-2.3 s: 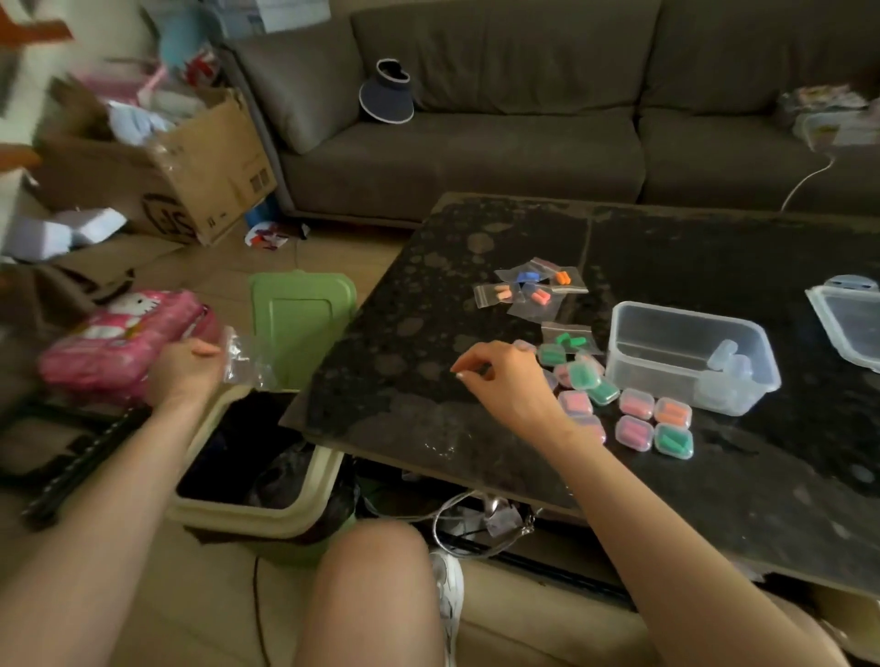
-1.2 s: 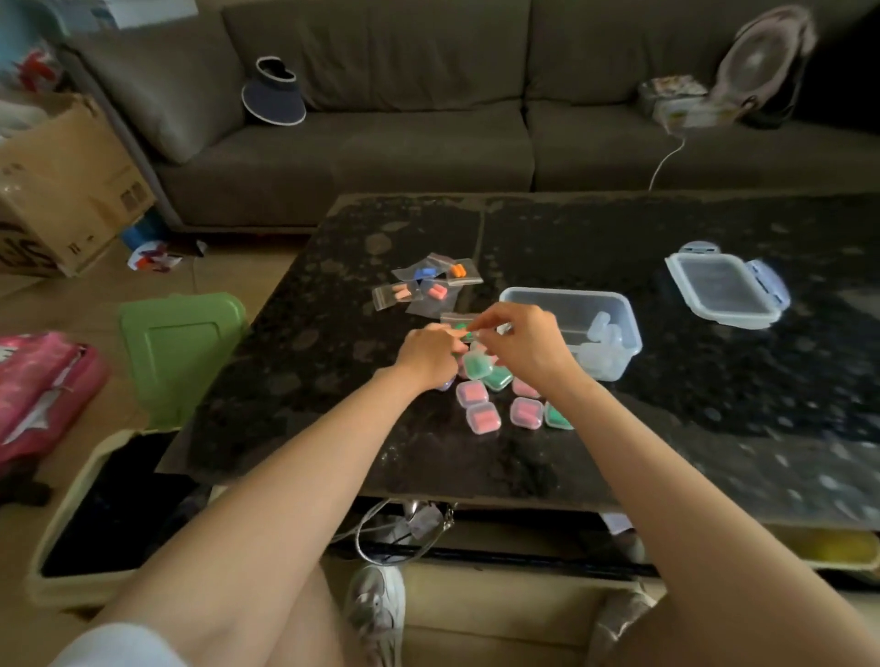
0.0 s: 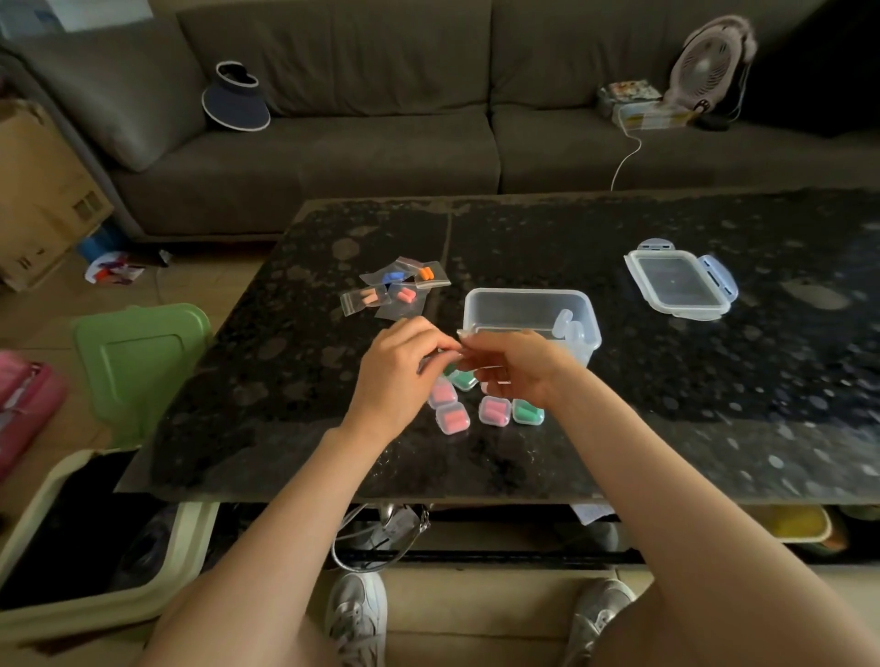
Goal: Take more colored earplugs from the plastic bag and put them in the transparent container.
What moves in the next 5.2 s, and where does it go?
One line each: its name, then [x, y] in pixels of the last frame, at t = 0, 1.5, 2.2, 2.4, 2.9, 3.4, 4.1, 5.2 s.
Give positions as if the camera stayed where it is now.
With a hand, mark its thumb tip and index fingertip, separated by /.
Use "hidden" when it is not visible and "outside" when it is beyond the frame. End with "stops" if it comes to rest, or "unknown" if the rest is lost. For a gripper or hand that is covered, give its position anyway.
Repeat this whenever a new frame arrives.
small clear zip bag: [451, 353] [434, 392] [440, 387] [429, 381] [444, 382] [431, 375] [428, 365] [404, 347]
green foam earplug: hidden [440, 399] [445, 400] [429, 397] [445, 395] [438, 382] [433, 371] [405, 355]
green foam earplug: hidden [447, 387] [451, 391] [437, 389] [456, 381] [444, 374] [436, 360] [420, 347]
left hand: [454, 355]/[452, 345] [438, 352]/[424, 358] [450, 338]/[439, 359] [448, 329]/[428, 349] [434, 331]/[427, 354] [424, 321]/[428, 344] [429, 341]/[436, 345] [398, 346]/[404, 342]
right hand: [460, 338]/[463, 353] [445, 362]/[451, 357] [457, 349]/[464, 354] [456, 353]/[463, 352] [448, 340]/[458, 347] [443, 363]/[445, 346] [448, 353]/[461, 351] [436, 342]/[426, 342]

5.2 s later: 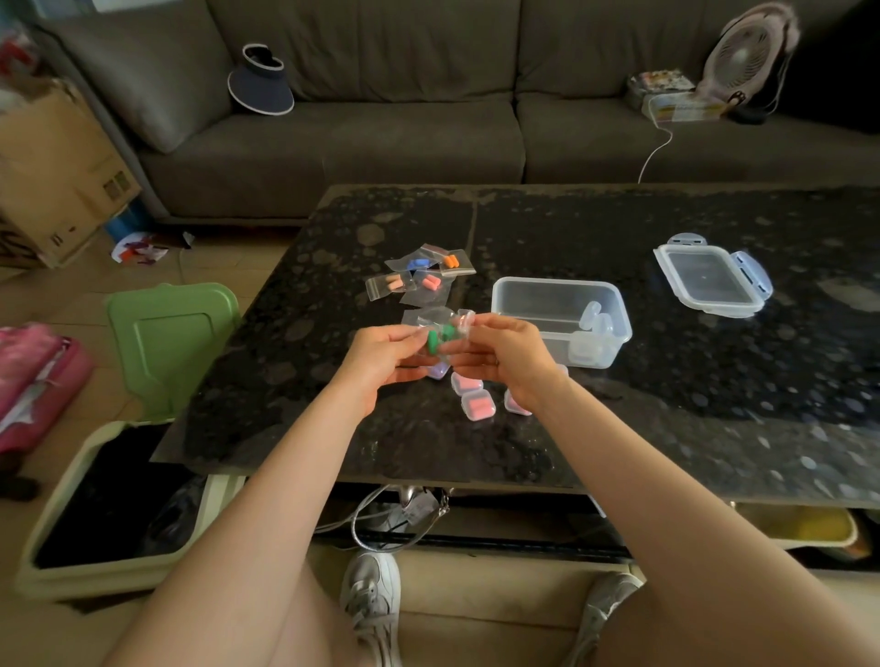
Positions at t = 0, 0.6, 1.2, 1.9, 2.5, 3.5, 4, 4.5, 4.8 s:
small clear zip bag: [437, 331] [437, 341] [439, 335] [442, 344] [418, 384] [392, 372] stops
green foam earplug: [433, 341] [439, 341] [441, 345] [449, 348] [473, 352] [503, 319] [501, 333] [489, 336] [490, 353]
green foam earplug: [448, 333] [444, 333] [453, 338] [464, 344] hidden hidden [499, 325] [487, 330] hidden
small transparent earplug case: [590, 315] [590, 315] [590, 315] [590, 315] [590, 315] [590, 315] [576, 305] [563, 297] [521, 304]
left hand: [428, 331]/[433, 328] [430, 330]/[434, 334] [437, 335]/[431, 334] [444, 342]/[447, 341] [412, 385]/[383, 368] [519, 321]/[510, 314] [496, 309]/[502, 309] [487, 314]/[491, 317] [509, 330]/[495, 313]
right hand: [466, 328]/[455, 328] [445, 347]/[450, 331] [460, 345]/[447, 326] [457, 350]/[460, 340] [484, 345]/[488, 343] [516, 328]/[515, 330] [587, 306]/[590, 300] [567, 288]/[566, 285] [523, 309]/[513, 287]

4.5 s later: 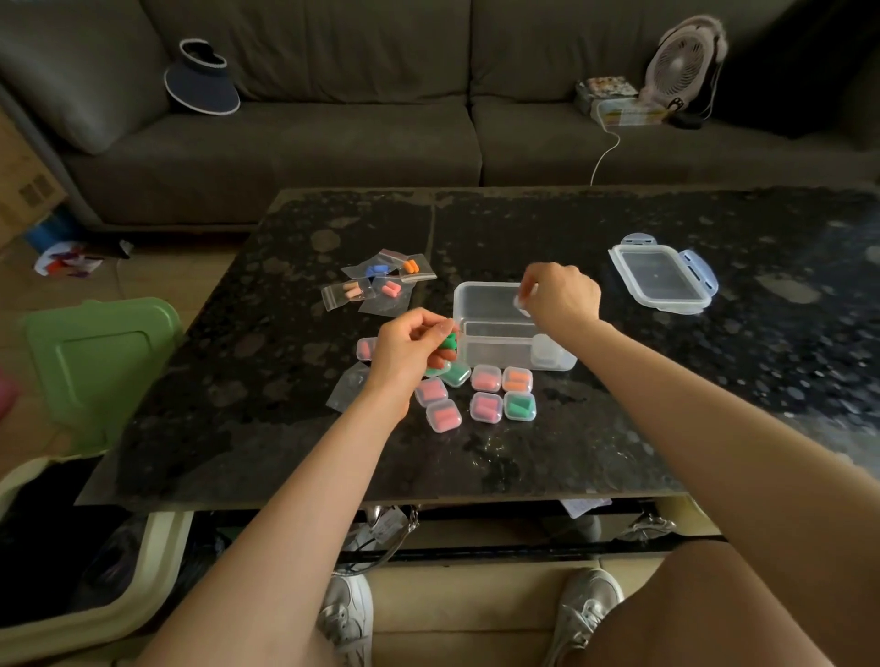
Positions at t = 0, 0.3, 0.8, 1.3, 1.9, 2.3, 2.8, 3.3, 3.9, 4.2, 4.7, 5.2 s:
green foam earplug: [451, 344] [452, 363] [435, 354] [434, 368] [425, 371] [420, 360] [420, 364] [407, 374] [394, 385] [403, 395] [395, 412] [409, 415]
green foam earplug: [448, 338] hidden hidden hidden hidden hidden hidden hidden hidden hidden [397, 399] hidden
small transparent earplug case: [524, 301] [481, 311] [455, 339] [444, 351] [453, 340] [446, 345] [440, 341] [450, 346] [438, 354] [432, 362] [426, 367] [420, 373]
left hand: [448, 322]/[452, 324] [471, 338]/[455, 320] [468, 349]/[455, 326] [467, 367]/[453, 344] [438, 350]/[432, 337] [452, 360]/[441, 339] [452, 352]/[438, 332] [455, 364]/[438, 317] [425, 387]/[403, 377] [425, 402]/[413, 391] [430, 418]/[410, 386] [433, 390]/[421, 351]
right hand: [527, 291]/[526, 288] [484, 315]/[473, 293] [458, 330]/[459, 338] [441, 348]/[445, 352] [451, 350]/[447, 321] [450, 347]/[432, 330] [438, 339]/[432, 326] [444, 321]/[445, 343] [433, 351]/[442, 351] [424, 356]/[434, 352] [416, 362]/[427, 358] [413, 357]/[415, 366]

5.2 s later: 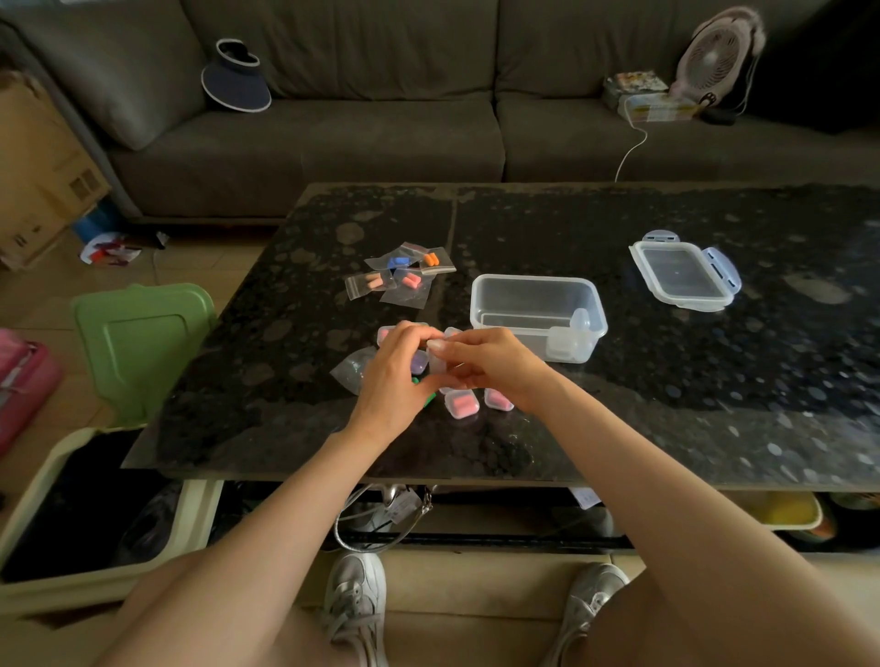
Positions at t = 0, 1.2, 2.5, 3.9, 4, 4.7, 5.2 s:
small clear zip bag: [353, 370] [353, 370] [353, 370] [353, 370] [353, 370] [374, 373] [125, 350]
green foam earplug: [429, 399] [429, 399] [436, 365] [439, 361] [441, 361] [412, 389] [415, 394]
green foam earplug: hidden hidden [432, 336] [444, 352] [447, 353] [410, 381] [413, 387]
small transparent earplug case: [437, 358] [441, 350] [441, 357] [440, 354] [441, 354] [411, 385] [414, 390]
left hand: [449, 376]/[439, 339] [448, 376]/[428, 331] [429, 340]/[436, 330] [441, 340]/[426, 330] [441, 339]/[425, 329] [377, 374]/[361, 360] [139, 325]/[133, 332]
right hand: [432, 344]/[433, 353] [447, 356]/[453, 342] [442, 367]/[453, 334] [431, 361]/[431, 329] [431, 362]/[430, 332] [405, 394]/[402, 358] [303, 387]/[304, 368]

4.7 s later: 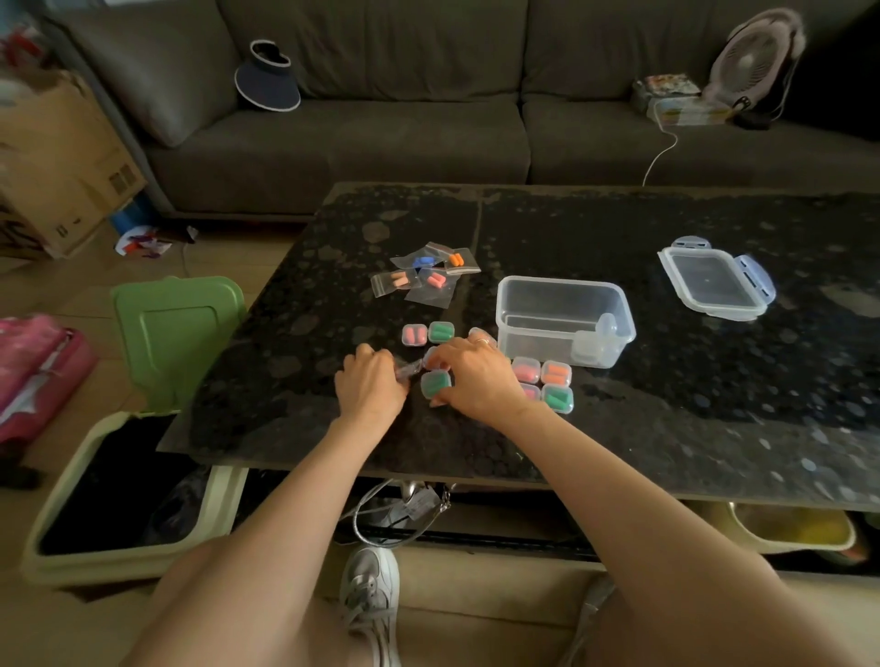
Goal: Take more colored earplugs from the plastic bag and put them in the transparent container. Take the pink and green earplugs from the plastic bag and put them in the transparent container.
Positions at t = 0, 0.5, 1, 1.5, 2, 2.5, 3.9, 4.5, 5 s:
small clear zip bag: [408, 369] [184, 336] hidden hidden hidden hidden hidden hidden hidden
small clear zip bag: [432, 287] [432, 287] [432, 287] [432, 287] [432, 287] [434, 285] [464, 333] [448, 338] [430, 367]
pink foam earplug: [435, 282] [435, 282] [435, 282] [435, 282] [435, 282] [436, 278] hidden [450, 328] [428, 359]
pink foam earplug: [439, 278] [439, 278] [439, 278] [439, 278] [439, 278] [439, 274] hidden [454, 322] [432, 353]
left hand: [402, 371]/[386, 357] [178, 314]/[173, 321] [144, 465]/[134, 488] [326, 309]/[339, 310] [423, 327]/[434, 293] [432, 322]/[436, 306] [468, 315]/[453, 300] [437, 307]/[446, 300] [430, 330]/[422, 339]
right hand: [429, 392]/[428, 356] [332, 381]/[333, 362] [289, 411]/[287, 396] [399, 340]/[397, 331] [467, 335]/[462, 325] [476, 329]/[469, 321] [478, 317]/[469, 327] [455, 314]/[472, 297] [434, 333]/[446, 310]

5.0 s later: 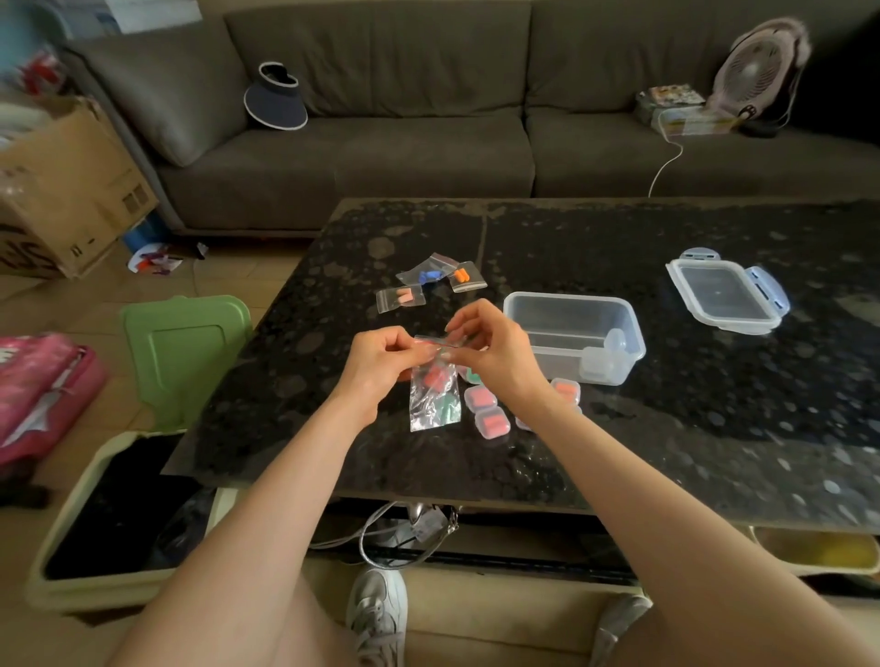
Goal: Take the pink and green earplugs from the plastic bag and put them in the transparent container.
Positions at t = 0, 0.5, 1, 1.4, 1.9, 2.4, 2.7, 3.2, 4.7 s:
small clear zip bag: [435, 388] [431, 397] [404, 391] [401, 370] [404, 357] [401, 359] [393, 357] [396, 349] [360, 412]
pink foam earplug: [433, 380] [426, 395] [400, 395] [399, 377] [404, 365] [402, 383] [401, 385] [409, 408] hidden
pink foam earplug: [437, 373] [431, 388] [410, 393] [400, 363] [407, 361] [403, 375] [403, 379] [413, 385] hidden
left hand: [434, 350]/[426, 359] [441, 354]/[426, 352] [421, 374]/[433, 362] [389, 369]/[401, 364] [383, 384]/[399, 375] [385, 384]/[393, 379] [383, 383]/[391, 380] [384, 365]/[389, 358] [477, 359]/[474, 352]
right hand: [438, 353]/[451, 329] [442, 355]/[446, 358] [430, 363]/[438, 368] [418, 367]/[417, 362] [417, 365]/[418, 369] [421, 374]/[422, 365] [422, 373]/[415, 368] [420, 357]/[416, 352] [600, 330]/[609, 321]

